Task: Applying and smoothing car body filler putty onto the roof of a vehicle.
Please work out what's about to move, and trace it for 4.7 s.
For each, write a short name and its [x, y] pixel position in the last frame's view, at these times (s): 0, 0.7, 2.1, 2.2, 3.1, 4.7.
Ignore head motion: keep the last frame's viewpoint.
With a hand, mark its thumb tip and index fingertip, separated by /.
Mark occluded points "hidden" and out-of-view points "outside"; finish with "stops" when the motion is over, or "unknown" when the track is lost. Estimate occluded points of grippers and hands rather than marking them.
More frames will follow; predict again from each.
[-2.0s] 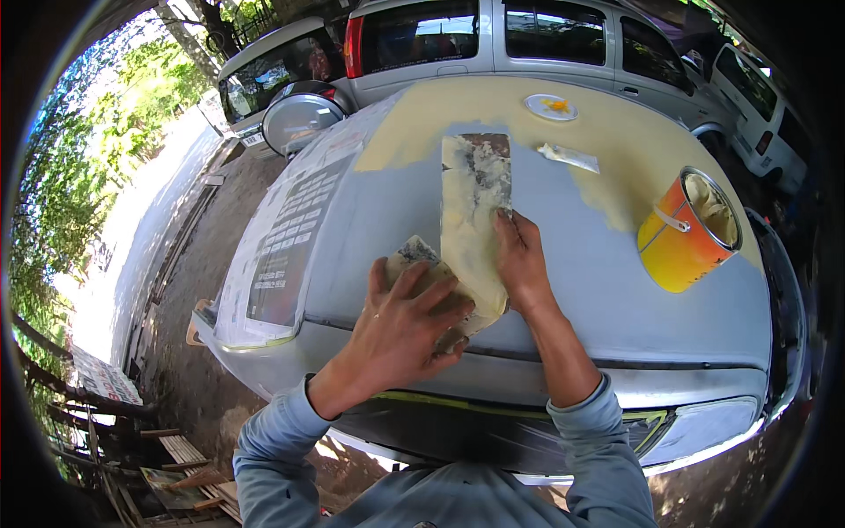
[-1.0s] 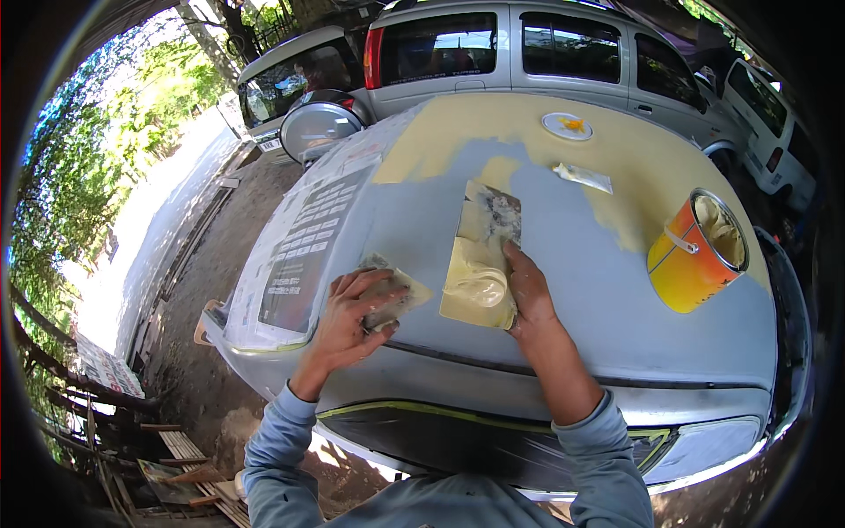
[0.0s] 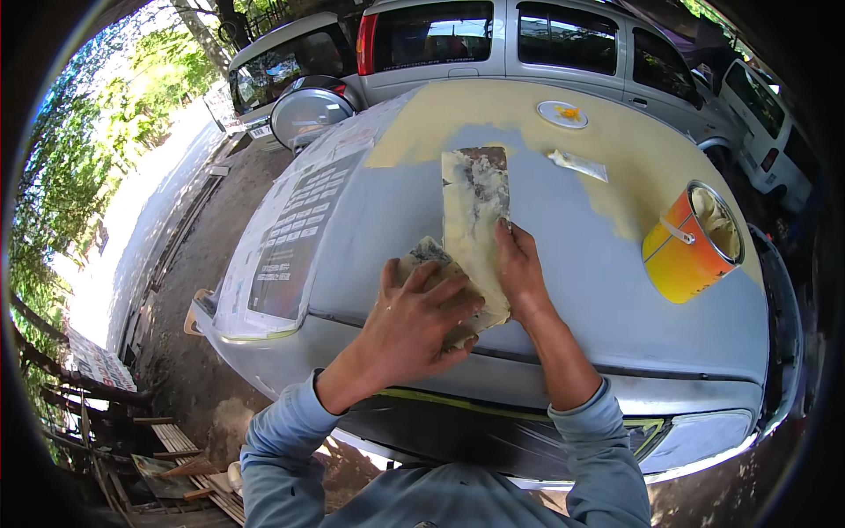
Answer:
long rectangular metal putty spreader: [475, 231] [477, 247] [388, 201] [389, 202] [414, 204] [360, 286]
small square putty scraper: [442, 280] [415, 276] [268, 239] [269, 240] [266, 239] [260, 233]
left hand: [462, 341]/[471, 306] [425, 319]/[429, 266] [235, 264]/[254, 240] [235, 264]/[254, 241] [234, 266]/[251, 242] [241, 256]/[253, 240]
right hand: [501, 223]/[481, 225] [497, 234]/[474, 234] [404, 177]/[382, 187] [407, 179]/[385, 187] [430, 176]/[410, 183] [381, 262]/[361, 261]

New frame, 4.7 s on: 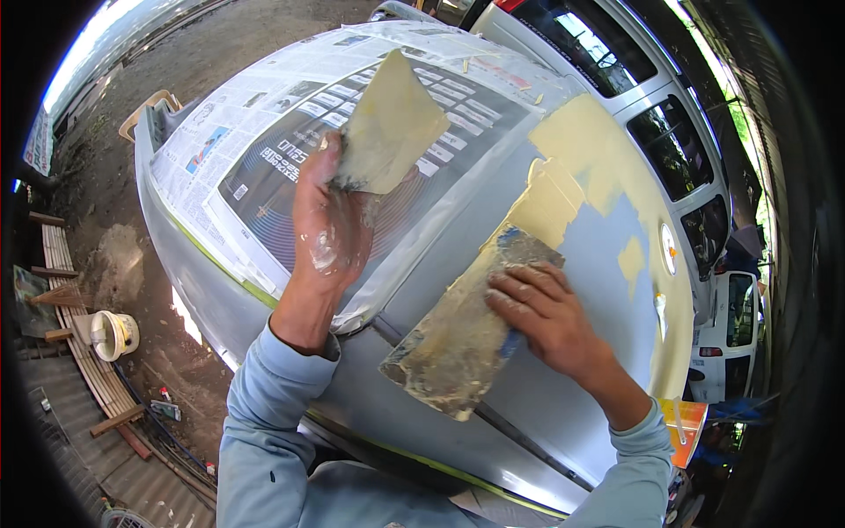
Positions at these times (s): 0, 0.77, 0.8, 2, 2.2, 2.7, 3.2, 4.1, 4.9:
long rectangular metal putty spreader: [473, 323] [498, 383] [507, 387] [590, 282] [563, 218] [583, 242] [574, 238] [503, 276] [509, 338]
small square putty scraper: [389, 128] [390, 129] [392, 129] [393, 145] [393, 145] [399, 151] [402, 148] [402, 145] [411, 137]
left hand: [309, 142]/[360, 127] [313, 142]/[352, 128] [311, 143]/[354, 128] [288, 174]/[344, 141] [289, 171]/[347, 141] [279, 188]/[353, 142] [290, 186]/[357, 140] [312, 170]/[364, 139] [333, 155]/[389, 143]
right hand: [524, 319]/[502, 298] [532, 380]/[515, 362] [541, 381]/[525, 363] [622, 276]/[599, 256] [605, 220]/[578, 199] [615, 233]/[591, 218] [611, 236]/[585, 216] [552, 274]/[526, 254] [542, 338]/[528, 318]

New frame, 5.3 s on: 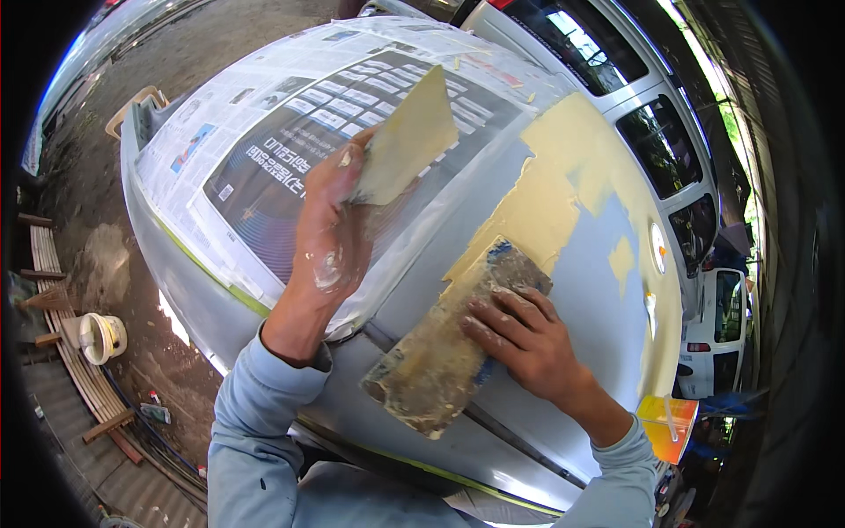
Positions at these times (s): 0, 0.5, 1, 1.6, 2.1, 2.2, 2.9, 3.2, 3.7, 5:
long rectangular metal putty spreader: [458, 338] [447, 355] [537, 400] [637, 415] [657, 420] [628, 422] [615, 431] [619, 441] [655, 438] [614, 374]
small square putty scraper: [407, 139] [408, 140] [422, 150] [620, 418] [570, 490] [600, 499] [570, 475] [612, 467] [565, 497] [614, 421]
left hand: [346, 153]/[396, 140] [351, 141]/[401, 125] [370, 158]/[414, 135] [586, 470]/[620, 447] [533, 517]/[575, 501] [554, 527]/[601, 511] [536, 497]/[581, 481] [574, 496]/[610, 478] [535, 525]/[572, 501] [563, 435]/[629, 419]
right hand: [502, 346]/[480, 326] [490, 362]/[469, 343] [578, 393]/[570, 377] [649, 431]/[646, 407] [659, 437]/[658, 413] [644, 434]/[636, 409] [627, 440]/[621, 417] [631, 452]/[631, 431] [655, 452]/[655, 432] [637, 383]/[622, 358]

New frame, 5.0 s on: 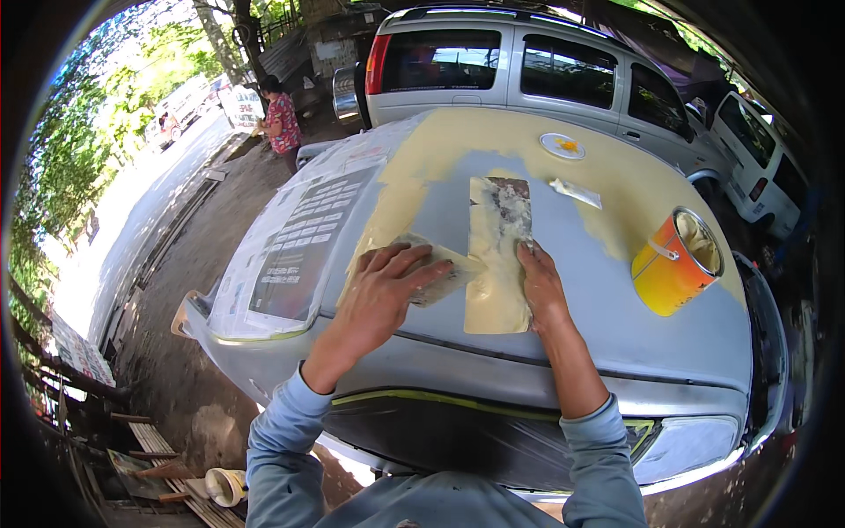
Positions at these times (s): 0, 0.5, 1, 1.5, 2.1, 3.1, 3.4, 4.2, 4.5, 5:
long rectangular metal putty spreader: [499, 253] [502, 241] [485, 256] [507, 206] [525, 220] [482, 230] [539, 256] [536, 267] [517, 268] [476, 251]
small square putty scraper: [436, 269] [388, 308] [418, 303] [409, 261] [400, 200] [456, 276] [441, 304] [416, 363] [269, 320] [277, 314]
left hand: [392, 296]/[442, 259] [345, 343]/[382, 297] [367, 319]/[414, 284] [372, 266]/[413, 258] [373, 211]/[398, 202] [416, 297]/[458, 276] [406, 314]/[442, 293] [399, 373]/[402, 358] [258, 327]/[264, 319] [260, 318]/[263, 339]
right hand: [520, 242]/[507, 239] [523, 229]/[503, 226] [507, 236]/[490, 232] [527, 198]/[524, 195] [546, 213]/[544, 212] [499, 232]/[485, 225] [558, 253]/[540, 241] [558, 264]/[540, 251] [537, 268]/[521, 257] [498, 255]/[483, 234]

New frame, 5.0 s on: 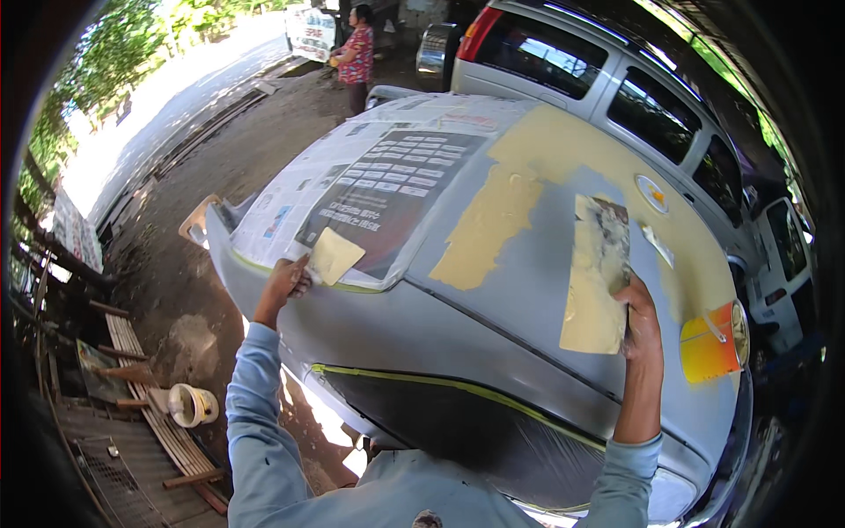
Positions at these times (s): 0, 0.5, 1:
long rectangular metal putty spreader: [597, 275] [535, 183] [515, 154]
small square putty scraper: [333, 256] [354, 225] [354, 225]
left hand: [307, 254]/[303, 278] [425, 197]/[438, 167] [480, 146]/[484, 140]
right hand: [620, 289]/[605, 261] [574, 209]/[570, 198] [550, 171]/[543, 165]

